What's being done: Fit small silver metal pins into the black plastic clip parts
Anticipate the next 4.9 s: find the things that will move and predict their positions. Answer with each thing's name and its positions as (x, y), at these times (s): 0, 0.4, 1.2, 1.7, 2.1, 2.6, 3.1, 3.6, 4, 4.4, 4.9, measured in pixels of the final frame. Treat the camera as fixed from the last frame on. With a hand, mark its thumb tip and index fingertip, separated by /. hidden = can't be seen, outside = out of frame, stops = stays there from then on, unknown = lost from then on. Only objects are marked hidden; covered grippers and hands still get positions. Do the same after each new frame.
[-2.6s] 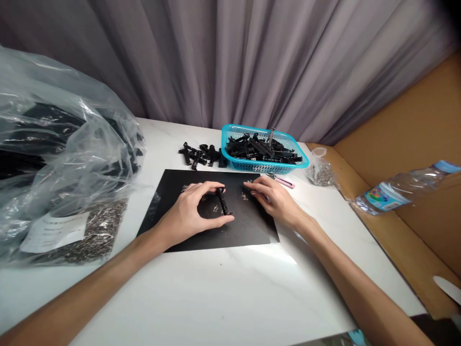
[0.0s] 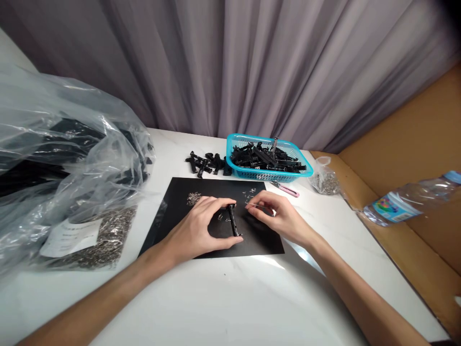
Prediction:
thin silver metal rod tool: hidden (253, 208) hidden hidden hidden hidden hidden hidden (244, 217) (242, 222) (240, 229)
right hand: (249, 208)/(247, 211) (245, 211)/(246, 214) (246, 214)/(244, 215) (252, 209)/(242, 213) (250, 211)/(242, 215) (248, 212)/(241, 213) (246, 210)/(241, 212) (244, 210)/(237, 211) (246, 212)/(238, 214) (245, 210)/(238, 211) (240, 213)/(232, 212)

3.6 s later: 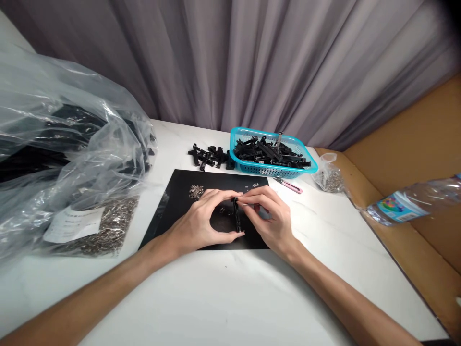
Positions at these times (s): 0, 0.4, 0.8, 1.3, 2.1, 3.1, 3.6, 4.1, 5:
thin silver metal rod tool: hidden (246, 210) (243, 216) (241, 222) hidden (241, 205) (249, 203) (256, 201) hidden
left hand: (239, 231)/(240, 197) (238, 231)/(241, 198) (237, 228)/(241, 197) (235, 227)/(239, 201) (238, 235)/(240, 201) (238, 237)/(240, 203) (239, 237)/(241, 204) (238, 237)/(241, 201) (215, 201)/(216, 189)
right hand: (246, 203)/(239, 204) (248, 205)/(240, 207) (247, 203)/(240, 204) (242, 206)/(234, 205) (274, 190)/(249, 196) (247, 200)/(242, 204) (245, 204)/(238, 208) (260, 189)/(256, 200) (260, 138)/(260, 141)

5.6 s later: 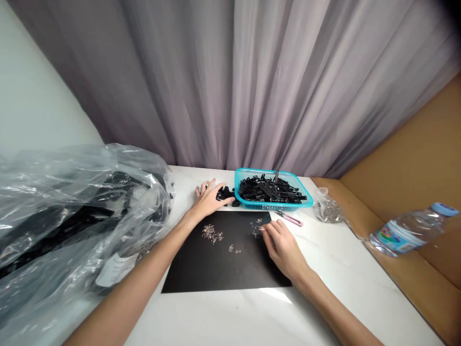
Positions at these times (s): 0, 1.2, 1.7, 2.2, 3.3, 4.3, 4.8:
black plastic clip part: hidden hidden hidden hidden (226, 229) (243, 235) (245, 243)
thin silver metal rod tool: hidden (259, 237) (259, 238) (258, 239) (249, 264) (258, 249) (264, 249)
left hand: (233, 198)/(227, 186) (238, 204)/(236, 198) (235, 204)/(236, 200) (234, 207)/(233, 204) (226, 216)/(231, 215) (241, 237)/(245, 233) (249, 245)/(251, 228)
right hand: (263, 230)/(262, 238) (262, 238)/(259, 242) (261, 237)/(259, 243) (259, 238)/(259, 246) (249, 260)/(239, 256) (259, 246)/(250, 246) (260, 243)/(256, 236)

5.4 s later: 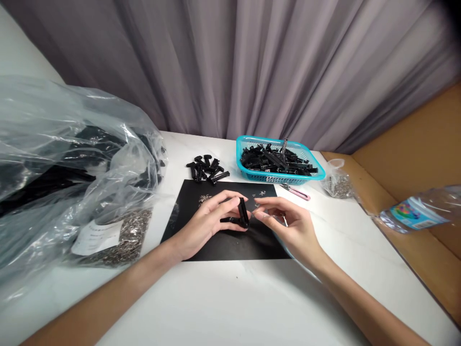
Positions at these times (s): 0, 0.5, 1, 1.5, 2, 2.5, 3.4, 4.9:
black plastic clip part: (243, 212) (246, 210) (242, 217) (241, 215) (243, 219) (245, 222) (237, 211) (237, 216)
left hand: (240, 199)/(246, 202) (245, 211)/(247, 209) (248, 232)/(246, 205) (241, 230)/(248, 196) (242, 234)/(251, 201) (244, 234)/(257, 206) (236, 225)/(243, 193) (238, 228)/(243, 198)
right hand: (258, 213)/(255, 203) (258, 211)/(255, 213) (254, 217)/(252, 219) (248, 225)/(246, 228) (248, 234)/(246, 239) (249, 239)/(250, 242) (262, 212)/(256, 214) (280, 202)/(264, 218)

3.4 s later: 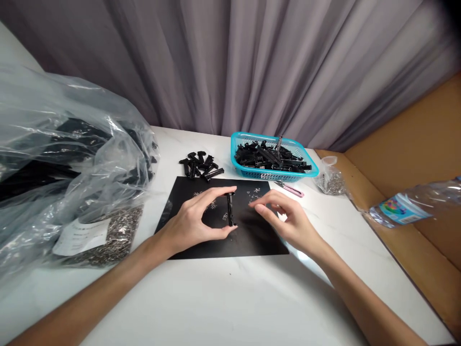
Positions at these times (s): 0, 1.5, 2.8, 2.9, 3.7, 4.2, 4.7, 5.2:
black plastic clip part: (230, 210) (230, 214) (231, 209) (231, 210) (240, 220) (243, 223) stops
left hand: (230, 223)/(236, 191) (231, 226)/(237, 196) (235, 224)/(236, 193) (235, 224)/(237, 193) (246, 240)/(244, 203) (247, 243)/(244, 207) stops
right hand: (255, 210)/(249, 212) (273, 199)/(258, 216) (246, 201)/(242, 205) (250, 202)/(245, 205) (252, 208)/(247, 207) (256, 207)/(253, 201) (252, 206)/(249, 208) (250, 208)/(244, 210)

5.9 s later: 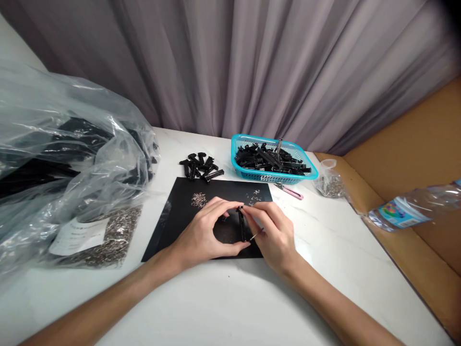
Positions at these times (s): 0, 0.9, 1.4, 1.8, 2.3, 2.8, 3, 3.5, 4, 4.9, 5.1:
thin silver metal rod tool: (255, 235) (263, 237) (262, 233) (254, 239) (266, 228) (263, 232) (262, 234) (260, 238) (256, 242) (253, 218) (252, 211)
right hand: (251, 215)/(241, 210) (248, 217)/(243, 219) (248, 214)/(245, 216) (250, 214)/(243, 212) (250, 214)/(245, 215) (250, 214)/(249, 215) (250, 214)/(249, 219) (248, 218)/(244, 222) (245, 220)/(242, 227) (269, 196)/(268, 225) (257, 208)/(258, 214)

